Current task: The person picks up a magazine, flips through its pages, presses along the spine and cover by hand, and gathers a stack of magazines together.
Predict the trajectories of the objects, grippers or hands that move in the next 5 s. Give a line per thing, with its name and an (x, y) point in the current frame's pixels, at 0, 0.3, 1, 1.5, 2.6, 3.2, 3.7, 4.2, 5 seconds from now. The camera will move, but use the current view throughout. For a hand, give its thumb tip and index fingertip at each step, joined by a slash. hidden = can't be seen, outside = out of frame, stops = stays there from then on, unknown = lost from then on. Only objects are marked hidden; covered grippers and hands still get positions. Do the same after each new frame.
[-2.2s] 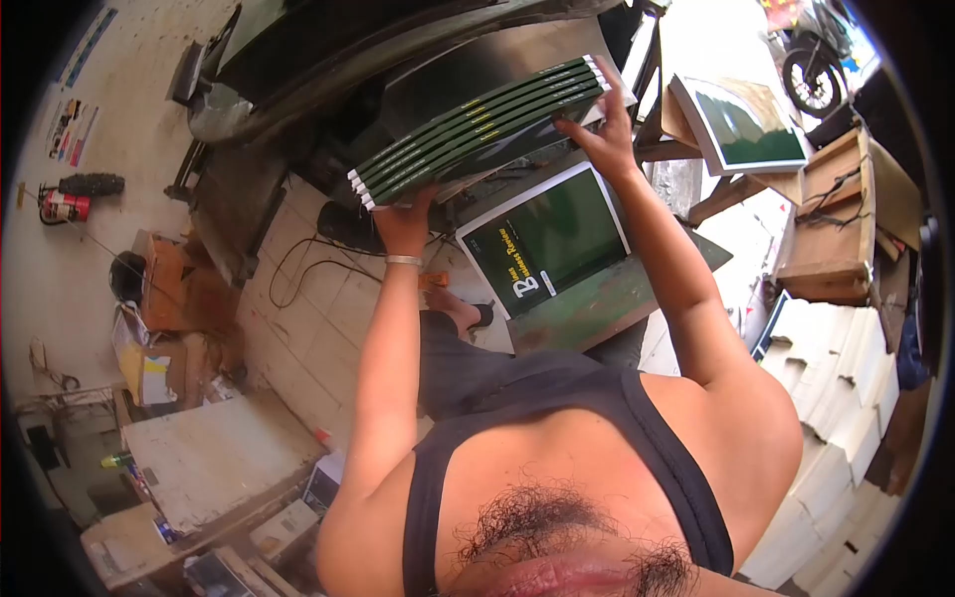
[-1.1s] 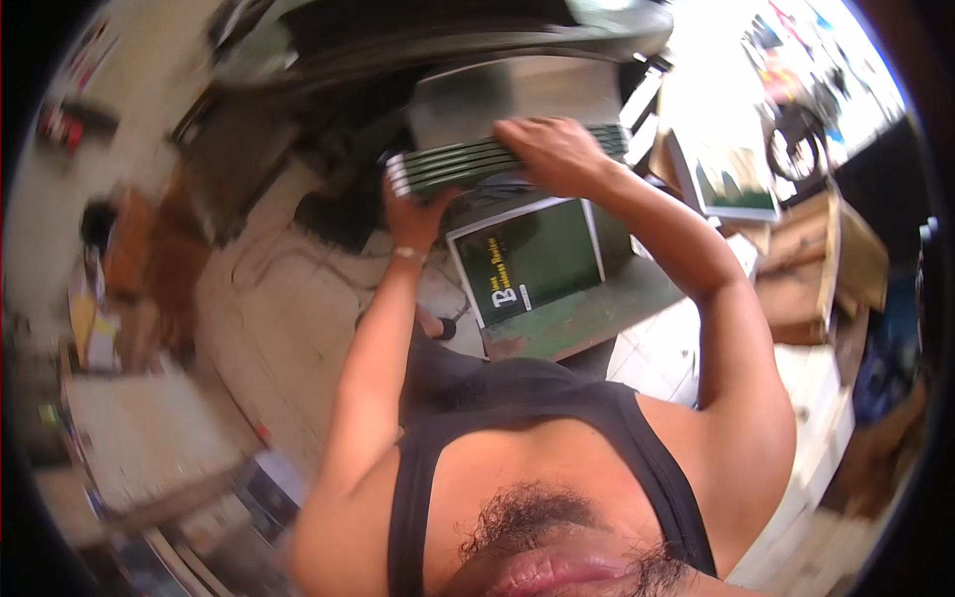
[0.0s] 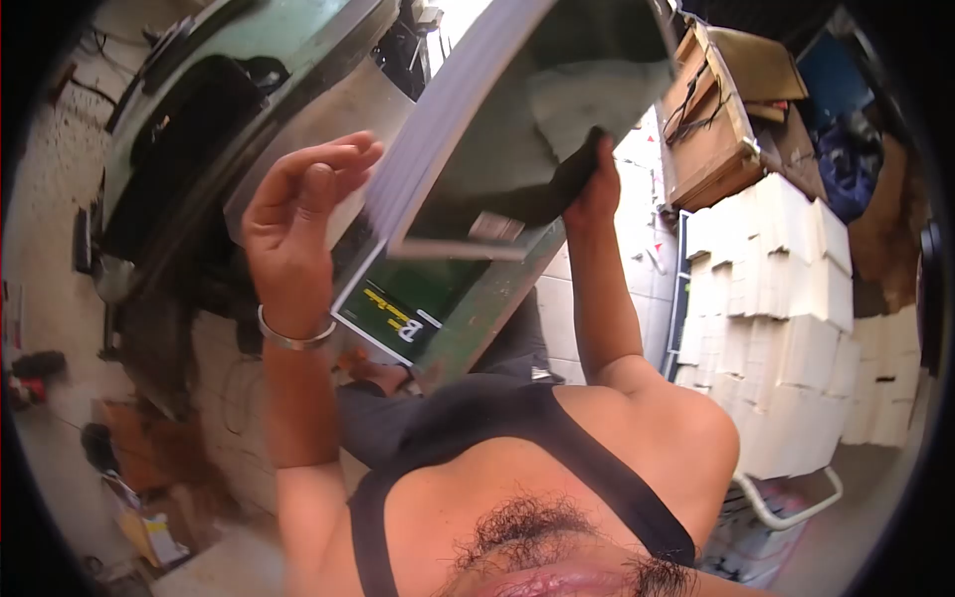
stack of green magazines: (522, 127) (583, 24) (552, 70) (551, 71) (528, 68) stops
left hand: (322, 168)/(353, 141) (316, 297)/(319, 302) (311, 396)/(317, 396) (352, 396)/(355, 394) (330, 375)/(352, 380) (333, 356)/(343, 350) (317, 372)/(324, 360) stops
right hand: (606, 134)/(583, 115) (630, 46)/(603, 26) (590, 83)/(591, 99) (590, 63)/(587, 75) (442, 186)/(441, 162) (392, 344)/(365, 348) (400, 352)/(395, 356) (391, 362)/(388, 364) (393, 353)/(390, 351)

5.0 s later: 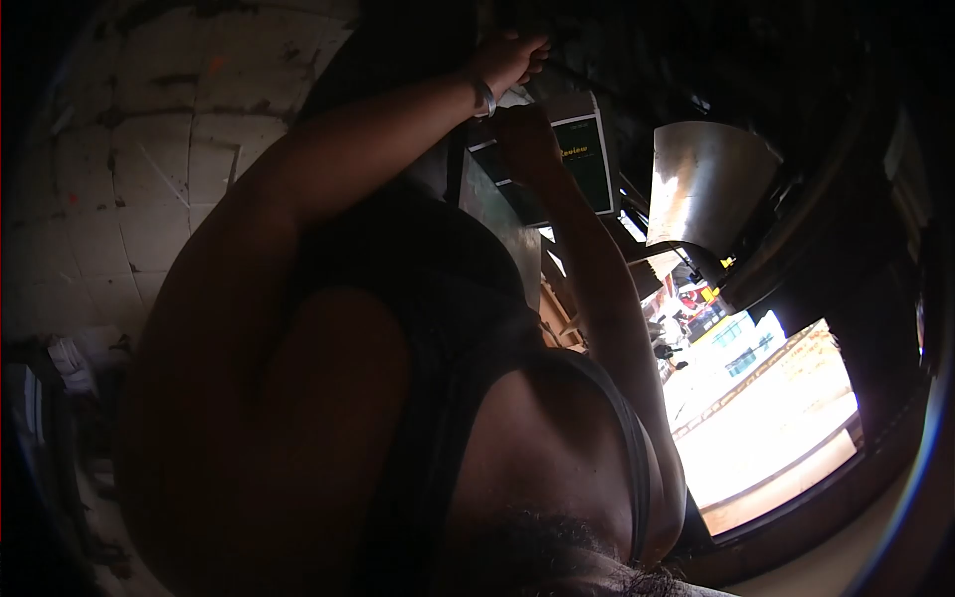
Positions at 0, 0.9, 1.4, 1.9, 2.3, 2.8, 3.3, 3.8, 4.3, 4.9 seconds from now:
stack of green magazines: (555, 154) (554, 153) (549, 156) (534, 141) (596, 210) (609, 208) (688, 197) (673, 186) (679, 184) (695, 300)
left hand: (544, 33)/(547, 48) (547, 32)/(549, 48) (549, 36)/(551, 50) (539, 40)/(538, 44) (562, 80)/(552, 76) (615, 186)/(628, 151) (712, 191)/(743, 178) (687, 187)/(728, 163) (691, 187)/(717, 174) (758, 387)/(781, 387)
right hand: (501, 140)/(502, 131) (502, 146)/(497, 128) (497, 157)/(491, 137) (531, 205)/(516, 171) (654, 308)/(677, 306) (646, 323)/(662, 320) (679, 289)/(696, 299) (674, 279)/(695, 290) (672, 272)/(685, 284) (679, 373)/(682, 384)

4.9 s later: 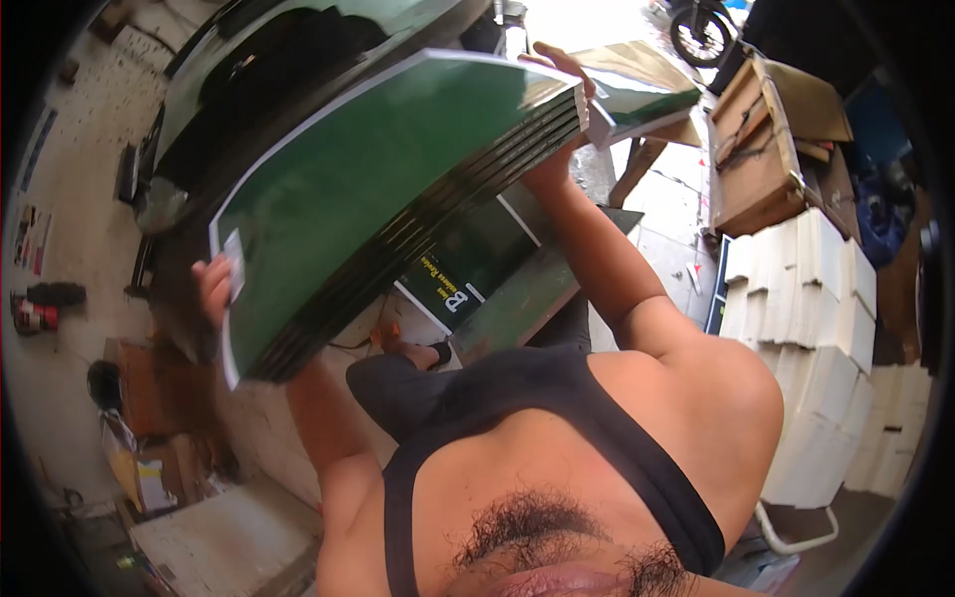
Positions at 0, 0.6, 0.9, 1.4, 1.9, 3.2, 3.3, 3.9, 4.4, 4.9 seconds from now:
stack of green magazines: (388, 194) (416, 244) (382, 211) (298, 244) (325, 283) (666, 62) (709, 32) (621, 70) stops
left hand: (256, 278)/(230, 276) (314, 304)/(267, 318) (295, 418)/(281, 335) (231, 346)/(245, 277) (241, 363)/(248, 311) (105, 214)/(138, 23) (219, 250)/(191, 126) (259, 332)/(253, 307) (276, 335)/(274, 313) (285, 349)/(283, 329)
right hand: (493, 101)/(514, 68) (549, 186)/(516, 189) (542, 211)/(500, 177) (551, 356)/(443, 147) (453, 329)/(383, 221) (715, 99)/(721, 70) (722, 68)/(728, 46) (646, 76)/(645, 78) (656, 73)/(649, 72) (649, 87)/(642, 85)

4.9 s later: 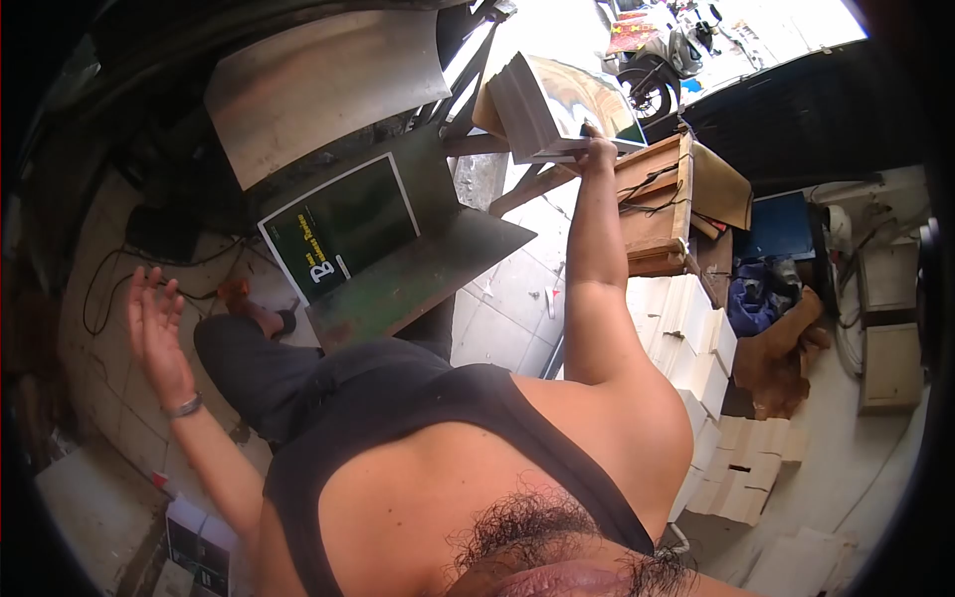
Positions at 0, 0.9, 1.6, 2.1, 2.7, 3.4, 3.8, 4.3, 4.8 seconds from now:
green Business Review magazine: (340, 227) (340, 229) (329, 250) (290, 274) (334, 262) (302, 278) (293, 277) (251, 290) (348, 223)
green Business Review magazine: hidden hidden hidden hidden hidden (577, 103) (585, 106) (442, 233) (411, 278)
left hand: (143, 294)/(143, 268) (305, 282)/(297, 289) (281, 240)/(295, 239) (227, 272)/(239, 265) (250, 299)/(272, 282) (245, 310)/(256, 294) (238, 309)/(250, 292) (177, 346)/(182, 310) (154, 298)/(183, 259)
right hand: (587, 125)/(581, 121) (422, 250)/(436, 218) (351, 261)/(340, 243) (319, 259)/(319, 239) (335, 325)/(309, 304) (551, 128)/(569, 111) (562, 131)/(561, 130) (407, 333)/(405, 315) (506, 203)/(425, 201)

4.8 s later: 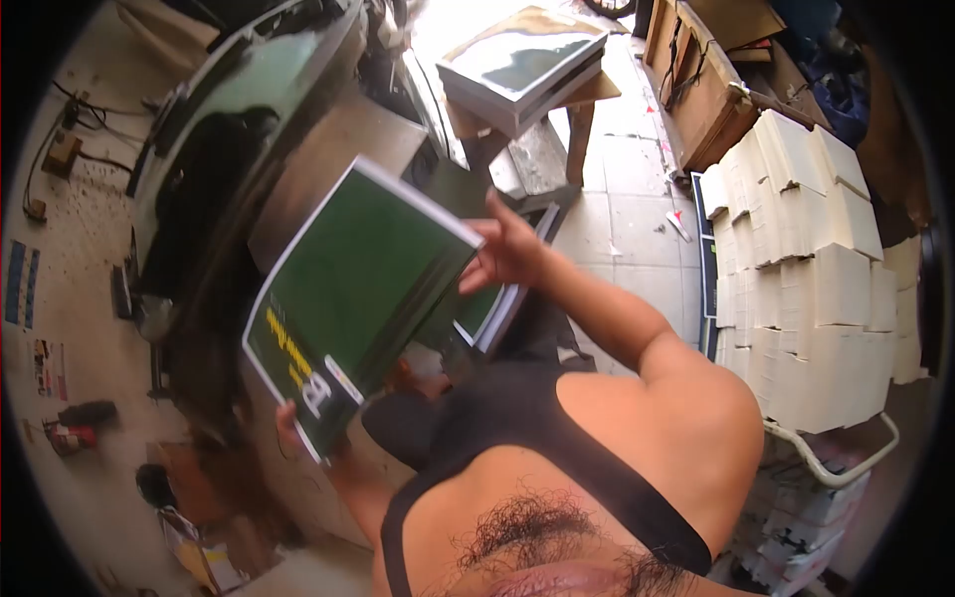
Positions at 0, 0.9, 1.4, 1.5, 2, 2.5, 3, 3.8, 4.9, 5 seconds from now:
green Business Review magazine: (358, 298) (319, 262) (374, 334) (383, 331) (470, 51) (510, 59) (511, 50) (516, 43) stops
left hand: (283, 406)/(293, 374) (259, 353)/(249, 333) (290, 380)/(287, 369) (308, 393)/(300, 375) (359, 357)/(344, 336) (413, 376)/(406, 361) (423, 387)/(416, 376) (426, 385)/(417, 375) (435, 391)/(424, 381) (437, 388)/(427, 380)
right hand: (494, 189)/(436, 234) (453, 213)/(453, 192) (421, 243)/(399, 282) (436, 255)/(414, 269) (530, 32)/outside (521, 74)/(551, 27) (487, 90)/(510, 58) (493, 87)/(524, 61) (498, 324)/(486, 302) (498, 324)/(487, 300)

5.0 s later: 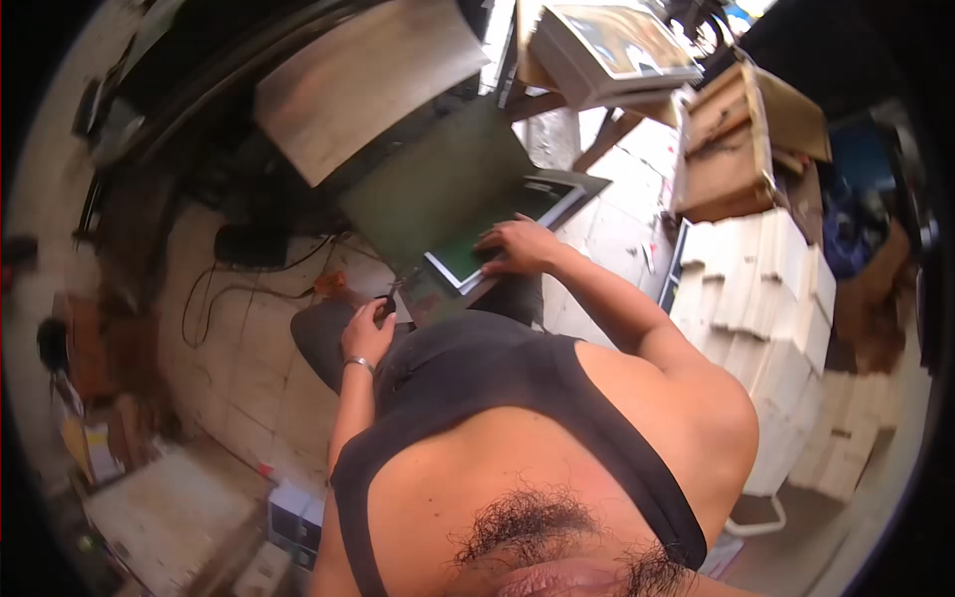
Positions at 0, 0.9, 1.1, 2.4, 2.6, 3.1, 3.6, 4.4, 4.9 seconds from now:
green Business Review magazine: (500, 236) (493, 242) (489, 239) (482, 228) (436, 199) (399, 202) (424, 259) (428, 264) (404, 261)
left hand: (394, 316)/(384, 303) (412, 301)/(405, 283) (441, 294)/(432, 266) (425, 243)/(429, 218) (378, 244)/(379, 222) (263, 279)/(241, 243) (369, 252)/(354, 250) (401, 269)/(385, 257) (352, 274)/(339, 272)
right hand: (488, 273)/(482, 245) (521, 213)/(532, 181) (537, 204)/(554, 184) (538, 132)/(560, 103) (537, 147)/(548, 110) (491, 178)/(491, 165) (424, 240)/(428, 220) (408, 262)/(408, 245) (418, 250)/(420, 231)

